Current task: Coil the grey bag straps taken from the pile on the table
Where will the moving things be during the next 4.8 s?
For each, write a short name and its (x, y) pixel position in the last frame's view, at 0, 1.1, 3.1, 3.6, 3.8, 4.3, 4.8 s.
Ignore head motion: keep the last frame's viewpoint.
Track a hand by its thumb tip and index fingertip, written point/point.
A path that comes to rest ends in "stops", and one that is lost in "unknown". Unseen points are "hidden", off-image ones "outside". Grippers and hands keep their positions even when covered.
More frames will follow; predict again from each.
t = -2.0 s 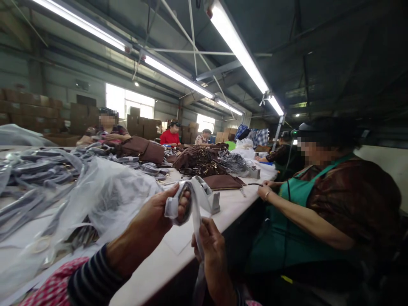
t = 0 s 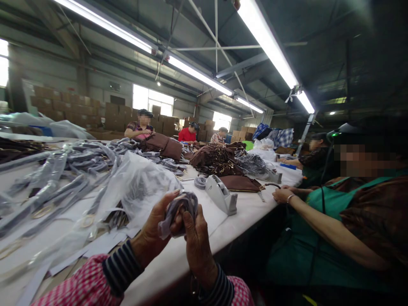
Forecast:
grey bag strap: (180, 212) (166, 246) hidden (172, 226) (173, 223) (174, 215) (173, 220)
left hand: (180, 192)/(177, 220) (160, 251)/(164, 251) unknown
right hand: (187, 211)/(185, 205) (168, 270)/(165, 250) (96, 259)/(104, 266) unknown

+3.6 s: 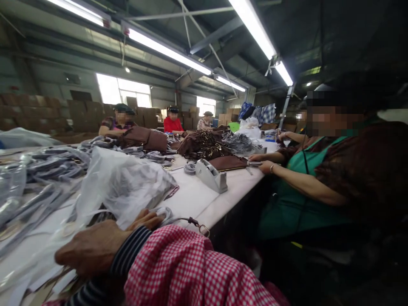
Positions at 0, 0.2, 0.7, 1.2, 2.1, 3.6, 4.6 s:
grey bag strap: (164, 215) (164, 212) (162, 204) (161, 209) (168, 205) (173, 220) (165, 211)
paper strip: hidden hidden (191, 225) (186, 229) (170, 220) (173, 215) (169, 210)

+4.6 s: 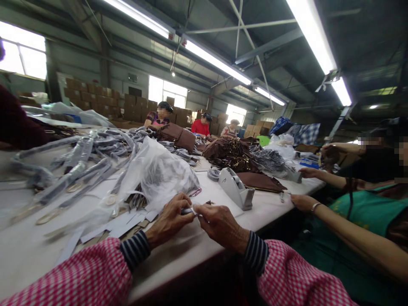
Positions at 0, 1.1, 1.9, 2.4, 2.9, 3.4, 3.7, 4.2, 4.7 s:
grey bag strap: (190, 211) (206, 219) (195, 212) (198, 209) (194, 202) (195, 201) (195, 200) (200, 201) (196, 218)
paper strip: (194, 211) (205, 222) (196, 213) (197, 209) (194, 201) (197, 202) (195, 200) (200, 201) (200, 205)
left hand: (195, 214)/(193, 216) (205, 234)/(201, 226) (195, 215)/(195, 219) (196, 219)/(193, 211) (193, 204)/(190, 205) (197, 204)/(193, 210) (195, 205)/(193, 210) (198, 201)/(194, 212) (202, 207)/(197, 215)
right hand: (200, 218)/(194, 213) (261, 185)/(259, 190) (253, 185)/(251, 190) unknown

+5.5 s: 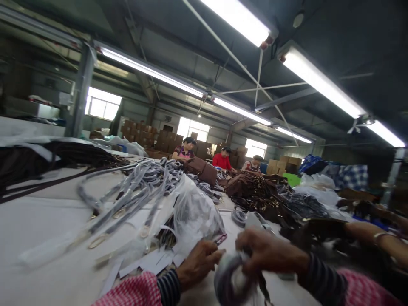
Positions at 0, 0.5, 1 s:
left hand: (228, 252)/(221, 269) (182, 186)/(180, 196) unknown
right hand: (238, 256)/(246, 254) (203, 204)/(203, 203) (189, 288)/(193, 281)

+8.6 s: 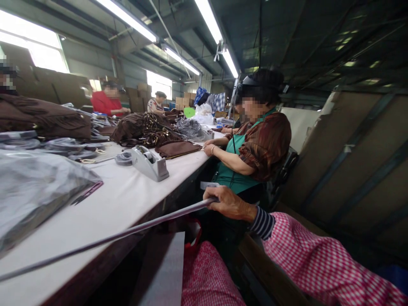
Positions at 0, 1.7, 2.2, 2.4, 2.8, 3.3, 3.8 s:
grey bag strap: (127, 232) (113, 217) (139, 205) (138, 200) (134, 209) (122, 216) (128, 191)
right hand: (210, 207)/(208, 206) (118, 230)/(120, 213) (148, 186)/(134, 185) (145, 184)/(136, 182) (151, 198)/(145, 190) (139, 214)/(137, 199) (168, 188)/(153, 182)

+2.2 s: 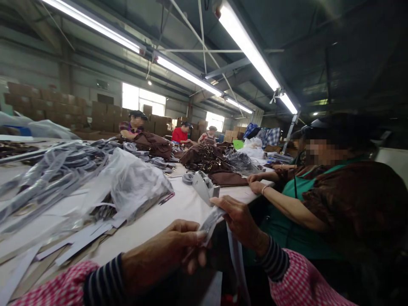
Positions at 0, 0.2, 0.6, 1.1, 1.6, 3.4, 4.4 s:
grey bag strap: (214, 222) (212, 218) (204, 224) (201, 226) (211, 208) (201, 213) (185, 181)
left hand: (209, 232)/(209, 249) (210, 225)/(211, 240) (202, 224)/(201, 230) (205, 218)/(192, 230) (207, 198)/(191, 207) (202, 214)/(207, 218) (189, 175)/(192, 177)
right hand: (218, 208)/(209, 204) (216, 206)/(209, 202) (215, 219)/(210, 211) (209, 230)/(207, 217) (235, 216)/(224, 206) (203, 267)/(199, 270) (187, 236)/(179, 246)

